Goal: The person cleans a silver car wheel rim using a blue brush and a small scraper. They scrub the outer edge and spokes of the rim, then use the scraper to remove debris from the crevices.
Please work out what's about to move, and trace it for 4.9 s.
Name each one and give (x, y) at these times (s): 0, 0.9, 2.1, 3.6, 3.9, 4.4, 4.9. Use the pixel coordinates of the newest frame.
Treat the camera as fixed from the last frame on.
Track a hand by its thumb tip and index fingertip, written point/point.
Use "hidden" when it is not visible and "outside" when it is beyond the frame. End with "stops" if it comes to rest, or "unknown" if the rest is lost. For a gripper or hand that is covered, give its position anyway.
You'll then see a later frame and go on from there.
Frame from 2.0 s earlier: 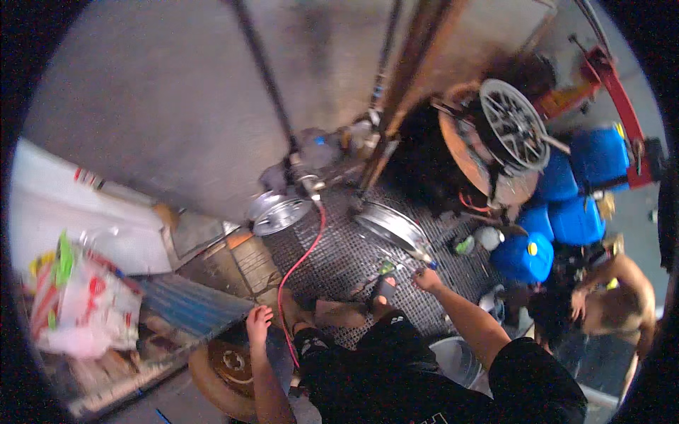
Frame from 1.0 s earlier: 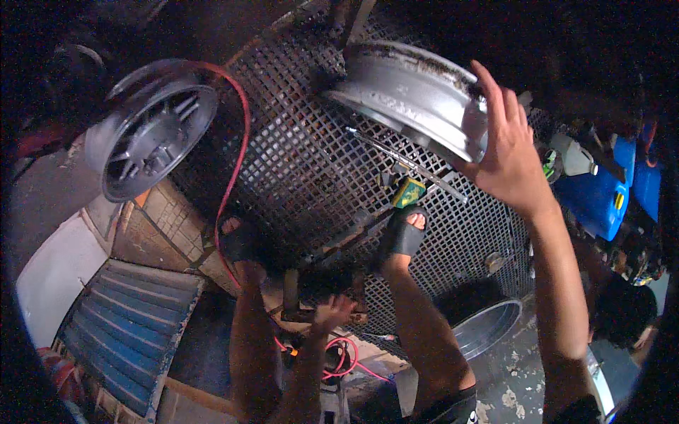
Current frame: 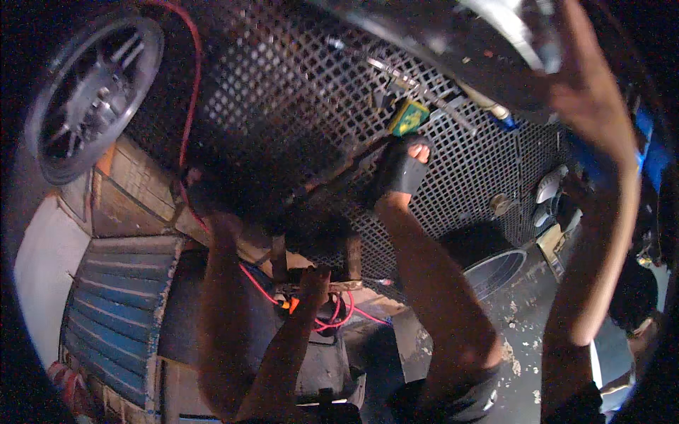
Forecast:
silver wheel rim with corroded edge: (467, 42) outside (404, 31) (403, 32) outside outside outside
low wooden stool: (316, 267) (317, 246) (331, 278) stops
left hand: (322, 284)/(325, 265) (317, 240)/(319, 216) (146, 33)/(161, 3) outside unknown

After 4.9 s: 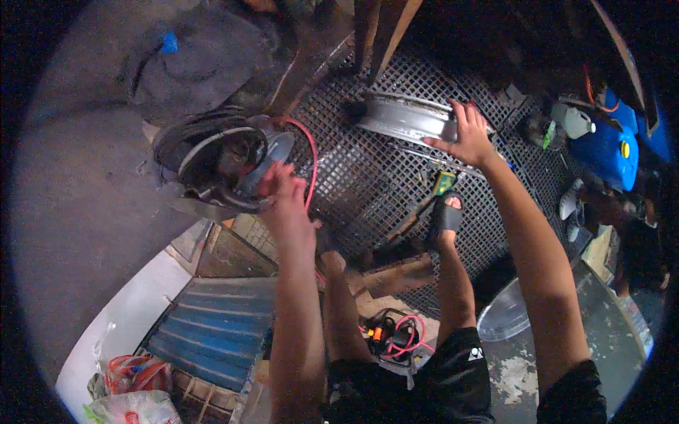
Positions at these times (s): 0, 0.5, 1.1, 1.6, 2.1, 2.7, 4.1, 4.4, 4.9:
silver wheel rim with corroded edge: (416, 121) (415, 118) (415, 120) (424, 121) (426, 143) (419, 122) (364, 180) stops
low wooden stool: (398, 278) (398, 278) (398, 278) (407, 269) (414, 275) (415, 273) hidden hidden hidden
small dark abrasive scraper pad: hidden hidden hidden hidden hidden hidden hidden (421, 196) (445, 147)
left hand: (273, 171)/(277, 164) (285, 160)/(293, 167) (214, 196)/(188, 181) (404, 276)/(393, 256) (429, 287)/(422, 269) (388, 230)/(384, 225) (360, 192)/(315, 182) (360, 197)/(316, 181) (363, 184)/(332, 147)
right hand: (428, 143)/(452, 97) (424, 143)/(451, 96) (420, 138)/(447, 98) (426, 122)/(440, 105) (443, 121)/(448, 111) (434, 123)/(443, 115) (423, 212)/(414, 206) (423, 203)/(418, 200) (444, 174)/(440, 167)

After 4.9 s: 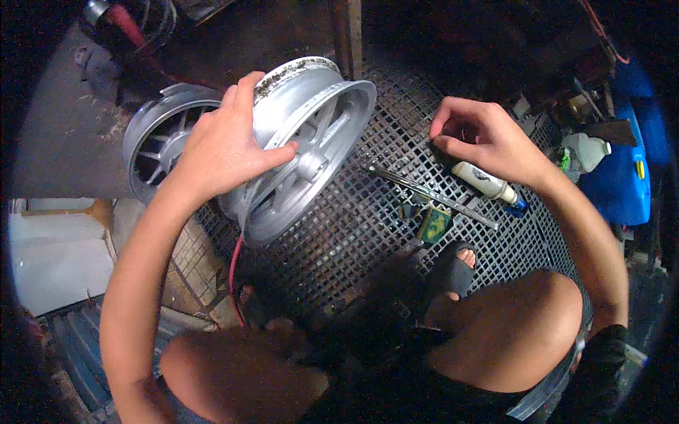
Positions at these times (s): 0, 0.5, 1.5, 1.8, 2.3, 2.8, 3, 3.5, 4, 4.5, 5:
silver wheel rim with corroded edge: (300, 146) (283, 173) (287, 168) (274, 171) (276, 177) (274, 180) (274, 182) (278, 180) (277, 173) (269, 184) (264, 194)
spray bottle with blue nozzle: (488, 184) (488, 184) (490, 175) (424, 220) (366, 294) (368, 289) (370, 284) (367, 286) (362, 277) (364, 270) (366, 267)
small dark abrasive scraper pad: (441, 152) (398, 211) stops
left hand: (293, 147)/(257, 75) (246, 153)/(239, 156) (249, 145)/(243, 144) (243, 162)/(246, 152) (221, 208)/(229, 222) (240, 240)/(248, 235) (241, 239)/(249, 234) (242, 245)/(245, 239) (249, 248)/(245, 236) (223, 240)/(231, 237) (226, 262)/(221, 241)
right hand: (441, 147)/(433, 137) (478, 184)/(470, 202) (478, 144)/(473, 121) (386, 199)/(377, 146) (325, 261)/(340, 248) (332, 262)/(343, 258) (339, 258)/(348, 244) (334, 248)/(349, 245) (333, 246)/(347, 239) (336, 250)/(350, 239) (342, 255)/(354, 240)

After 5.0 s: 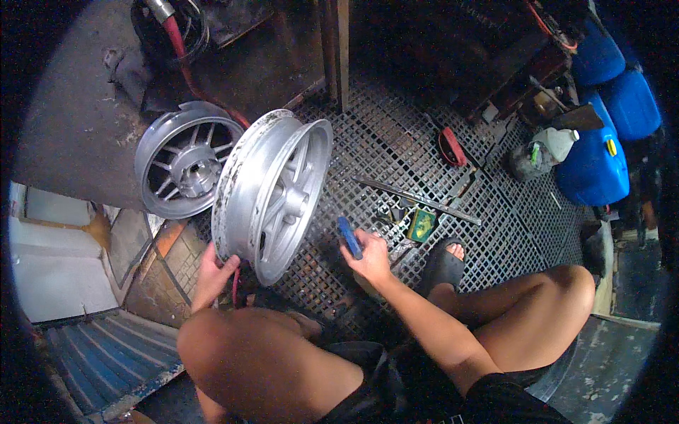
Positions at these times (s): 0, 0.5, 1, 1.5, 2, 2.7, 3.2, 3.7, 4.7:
silver wheel rim with corroded edge: (273, 195) (275, 192) (268, 199) (260, 207) (255, 211) (260, 189) (258, 175) stops
spray bottle with blue nozzle: (364, 265) (367, 261) (365, 261) (364, 261) (362, 264) (362, 263) (350, 278) (348, 270) (341, 266)
left hand: (237, 255)/(231, 239) (242, 242)/(241, 241) (216, 230)/(226, 228) (230, 241)/(228, 230) (210, 239)/(215, 230) (221, 241)/(225, 239) (231, 240)/(243, 240) (243, 246)/(248, 256) (229, 227)/(243, 233)
right hand: (342, 253)/(352, 240) (345, 246)/(355, 234) (346, 254)/(354, 239) (343, 249)/(353, 236) (341, 255)/(349, 241) (341, 255)/(348, 237) (330, 275)/(335, 259) (326, 267)/(331, 250) (322, 263)/(326, 248)

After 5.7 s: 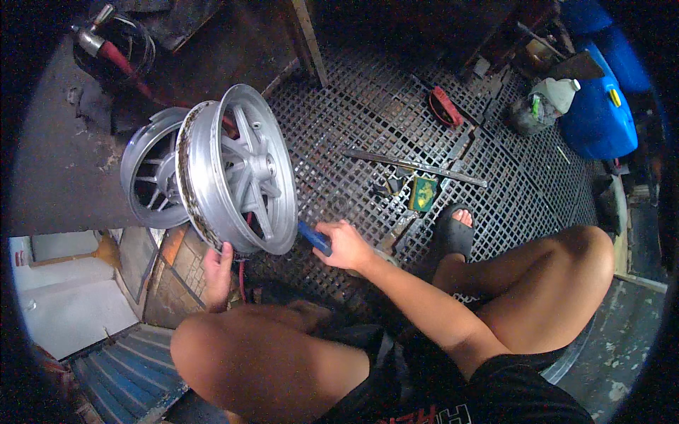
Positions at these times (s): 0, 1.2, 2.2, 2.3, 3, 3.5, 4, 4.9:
silver wheel rim with corroded edge: (238, 172) (238, 183) (235, 183) (236, 178) (240, 183) (234, 186) (233, 182) (228, 182)
spray bottle with blue nozzle: (339, 250) (341, 249) (340, 255) (340, 255) (399, 75) (415, 84) stops
small dark abrasive scraper pad: (383, 190) (383, 190) (383, 190) (383, 190) (383, 190) (349, 204) (313, 219) (265, 235)
left hand: (223, 243)/(230, 238) (210, 255)/(216, 238) (223, 242)/(232, 237) (226, 241)/(236, 233) (207, 247)/(212, 247) (192, 225)/(192, 222) (198, 217)/(209, 218) (203, 219)/(211, 223)
right hand: (316, 251)/(319, 234) (321, 247)/(321, 228) (315, 253)/(315, 234) (318, 255)/(315, 236) (401, 41)/(418, 38) (385, 152)/(395, 141) (329, 222)/(327, 217) (291, 248)/(273, 241)

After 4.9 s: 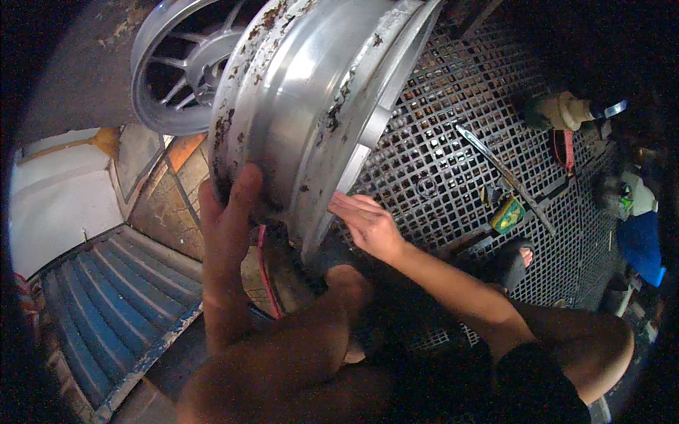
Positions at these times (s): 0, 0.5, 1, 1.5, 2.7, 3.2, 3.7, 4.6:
silver wheel rim with corroded edge: (313, 111) (321, 107) (316, 111) (316, 112) (306, 115) (300, 118) (311, 118) (310, 109)
small dark abrasive scraper pad: (333, 204) (372, 152) (367, 156) (355, 174) hidden (368, 149) hidden hidden
left hand: (251, 167)/(259, 169) (262, 162)/(270, 161) (250, 169)/(253, 163) (251, 172)/(255, 161) (251, 175)/(246, 159) (242, 178)/(239, 162) (246, 174)/(246, 161) (248, 177)/(246, 163)
right hand: (351, 218)/(333, 204) (387, 157)/(371, 142) (382, 153)/(379, 154) (352, 179)/(362, 175) (376, 135)/(366, 123) (384, 164)/(367, 149) (358, 172)/(356, 170) (357, 200)/(337, 187)

